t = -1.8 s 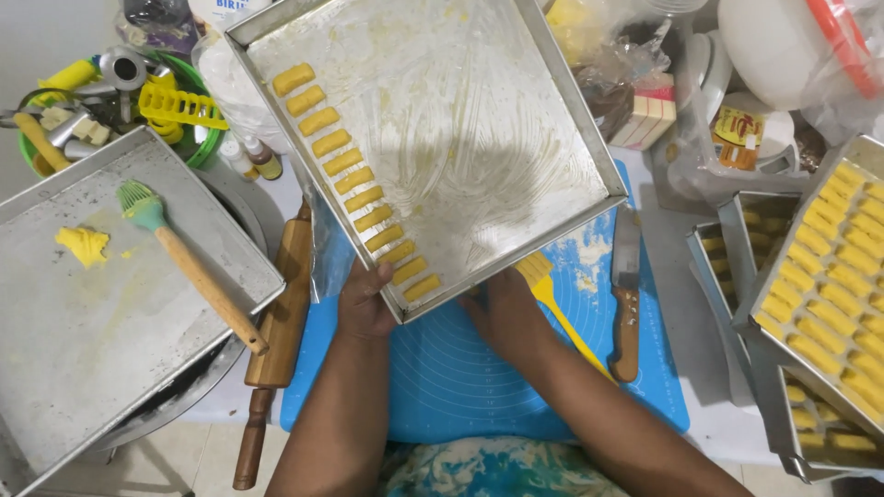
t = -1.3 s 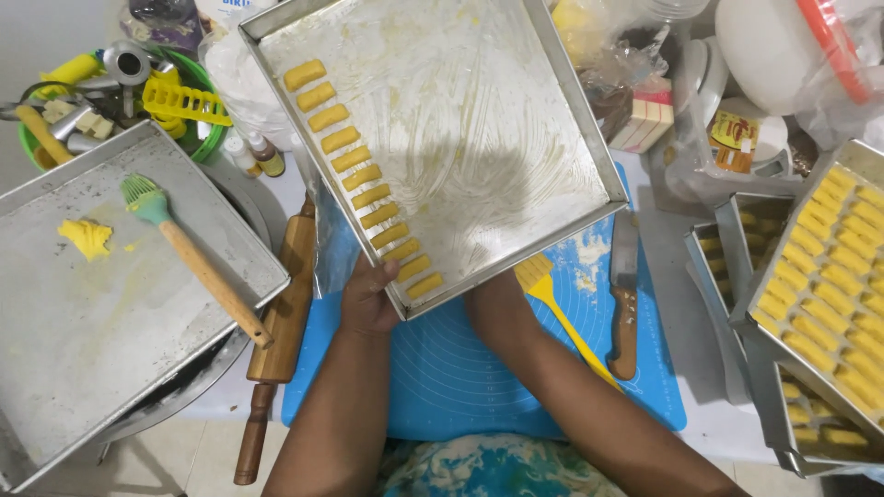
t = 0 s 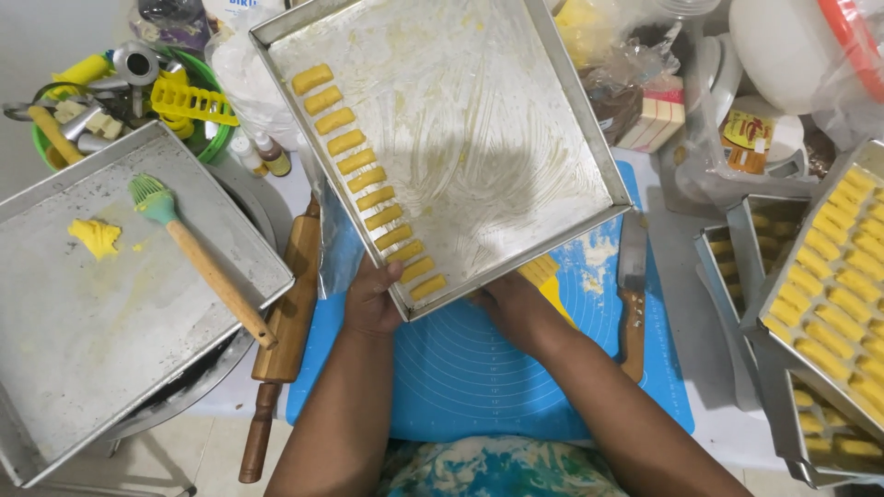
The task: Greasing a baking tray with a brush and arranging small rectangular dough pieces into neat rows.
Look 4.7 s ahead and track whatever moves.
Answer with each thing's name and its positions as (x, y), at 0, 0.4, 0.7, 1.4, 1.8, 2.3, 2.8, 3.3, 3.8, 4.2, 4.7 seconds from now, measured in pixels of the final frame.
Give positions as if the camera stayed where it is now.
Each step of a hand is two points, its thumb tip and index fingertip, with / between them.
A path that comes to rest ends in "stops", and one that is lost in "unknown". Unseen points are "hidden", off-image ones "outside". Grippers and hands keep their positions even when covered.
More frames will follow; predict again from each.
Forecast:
greased square metal baking tray: (439, 135) (439, 135) (442, 133) (464, 143) (511, 167) (507, 162) (511, 164) (506, 156) (424, 126) stops
small yellow dough piece: hidden hidden hidden (498, 175) (390, 46) (387, 52) (384, 57) (380, 53) (283, 55) (285, 60) (290, 62)
left hand: (409, 260)/(409, 204) (407, 261)/(409, 206) (409, 266)/(411, 210) (435, 279)/(426, 213) (443, 296)/(449, 227) (441, 292)/(443, 222) (440, 294)/(443, 223) (431, 289)/(441, 228) (413, 269)/(413, 211) stops
right hand: (472, 290)/(460, 272) (458, 298)/(443, 286) (465, 304)/(446, 294) (498, 202)/(501, 150) (390, 42)/(386, 39) (403, 75)/(382, 64) (393, 60)/(386, 48) (416, 51)/(390, 26) (643, 237)/(634, 211) (569, 254)/(555, 248) (553, 258)/(545, 250)

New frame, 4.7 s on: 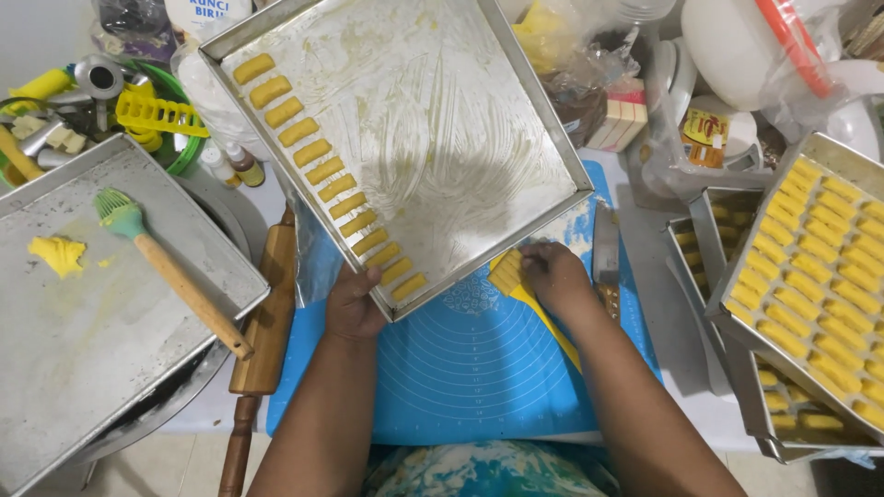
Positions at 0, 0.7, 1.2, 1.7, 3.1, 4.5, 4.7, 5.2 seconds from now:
greased square metal baking tray: (396, 133) (402, 135) (408, 135) (412, 135) (426, 142) stops
knife with wooden handle: (606, 279) (606, 279) (606, 279) (606, 279) (606, 279) (503, 334) (472, 350) (463, 353)
small yellow dough piece: (253, 68) (258, 70) (267, 71) (270, 73) (291, 78) (275, 79) stops
small yellow dough piece: hidden hidden (508, 263) (515, 260) (456, 325) (461, 320) stops
left hand: (388, 268)/(385, 217) (387, 266)/(385, 215) (391, 265)/(387, 210) (387, 268)/(387, 210) (387, 267)/(392, 212) (369, 267)/(391, 221) stops
right hand: (529, 256)/(521, 249) (520, 261)/(515, 253) (504, 279)/(510, 261) (517, 273)/(517, 255) (459, 336)/(450, 314) (514, 368)/(518, 313) (489, 394)/(489, 339) (484, 403)/(478, 342)

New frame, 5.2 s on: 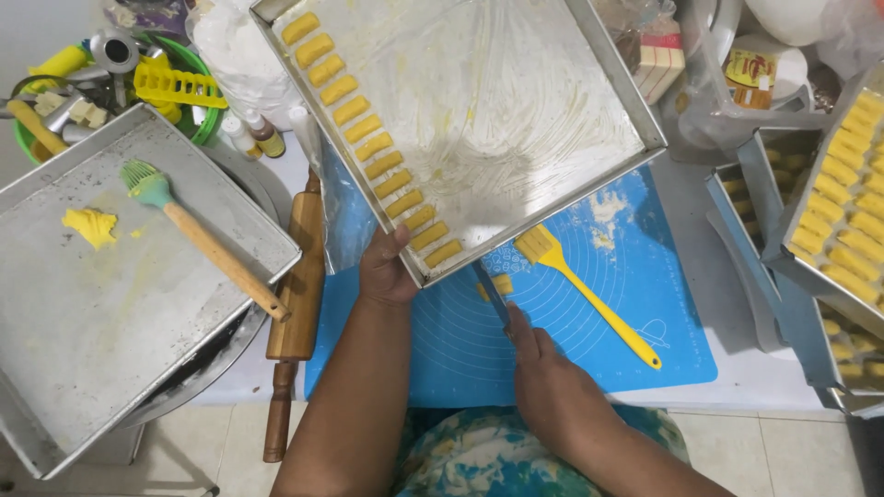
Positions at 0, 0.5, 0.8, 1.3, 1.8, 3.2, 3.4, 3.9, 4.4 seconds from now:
knife with wooden handle: (503, 313) (502, 313) (499, 309) (507, 305) (639, 253) (643, 237) stops
small yellow dough piece: (497, 282) (497, 282) (497, 282) (497, 282) (497, 282) (507, 295) (511, 299) (506, 274) (490, 253)
right hand: (523, 366)/(513, 306) (529, 373)/(512, 303) (531, 381)/(509, 306) (503, 310)/(498, 279) (624, 278)/(643, 244) (511, 302)/(503, 296) (511, 308)/(503, 298) (509, 281)/(502, 272) (491, 232)/(487, 226)

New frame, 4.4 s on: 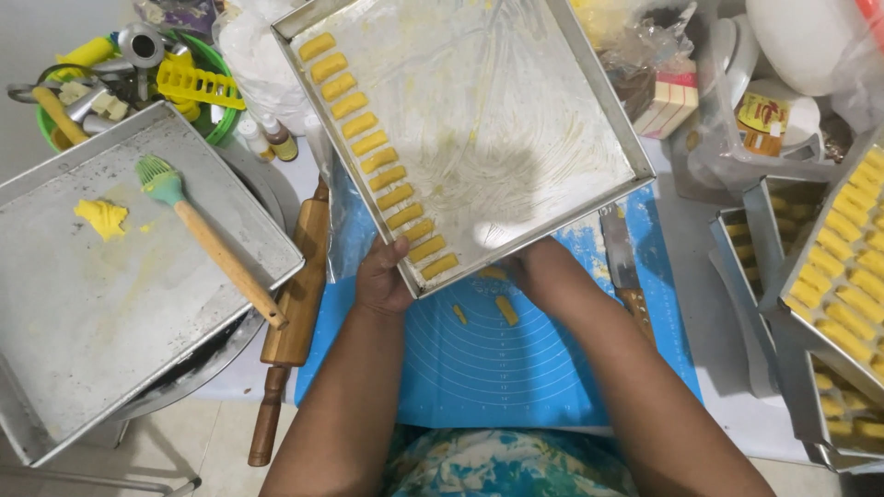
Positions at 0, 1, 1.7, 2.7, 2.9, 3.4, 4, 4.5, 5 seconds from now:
greased square metal baking tray: (460, 113) (462, 112) (463, 113) (489, 129) (488, 128) (473, 121) stops
small yellow dough piece: (316, 46) (319, 45) (320, 38) (364, 36) (360, 36) (340, 35) stops
small yellow dough piece: (492, 273) hidden (489, 274) (477, 261) (476, 263) (484, 253) stops
small yellow dough piece: (507, 311) (507, 311) (507, 311) (507, 311) (507, 311) (507, 311) (495, 311) (492, 336) hidden
left hand: (412, 241)/(421, 188) (414, 243)/(420, 190) (416, 242)/(419, 186) (438, 251)/(439, 187) (436, 249)/(437, 189) (432, 245)/(432, 186) (431, 242)/(427, 184) (430, 243)/(428, 184) (426, 242)/(431, 192)
right hand: (494, 252)/(491, 244) (491, 267)/(475, 250) (493, 279)/(482, 268) (487, 264)/(476, 258) (488, 265)/(478, 264) (523, 278)/(506, 269) (497, 316)/(498, 302) (501, 342)/(487, 320) (506, 354)/(467, 332)

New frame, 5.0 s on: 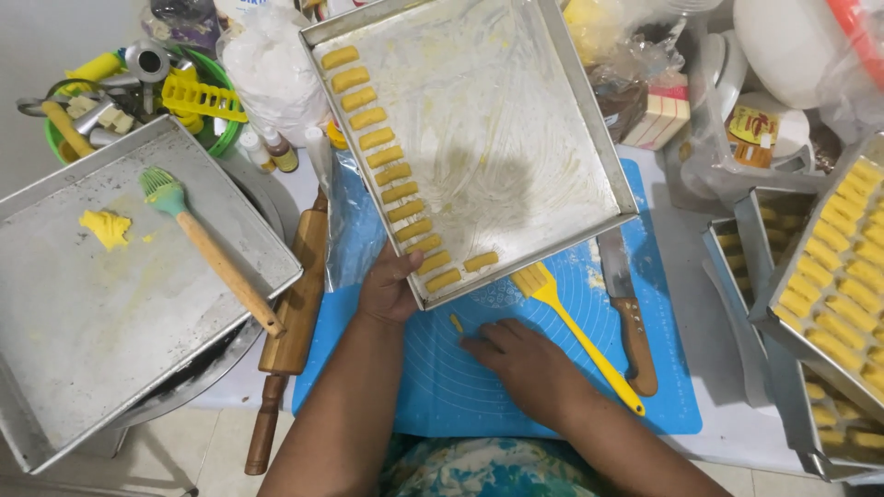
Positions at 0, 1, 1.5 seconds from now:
greased square metal baking tray: (467, 135) (496, 149) (494, 148)
small yellow dough piece: (340, 57) (380, 52) (375, 54)
small yellow dough piece: (481, 261) (483, 279) (488, 276)
left hand: (423, 252)/(428, 203) (442, 265)/(441, 200) (444, 264)/(440, 196)
right hand: (503, 364)/(464, 341) (484, 268)/(468, 261) (506, 268)/(489, 265)

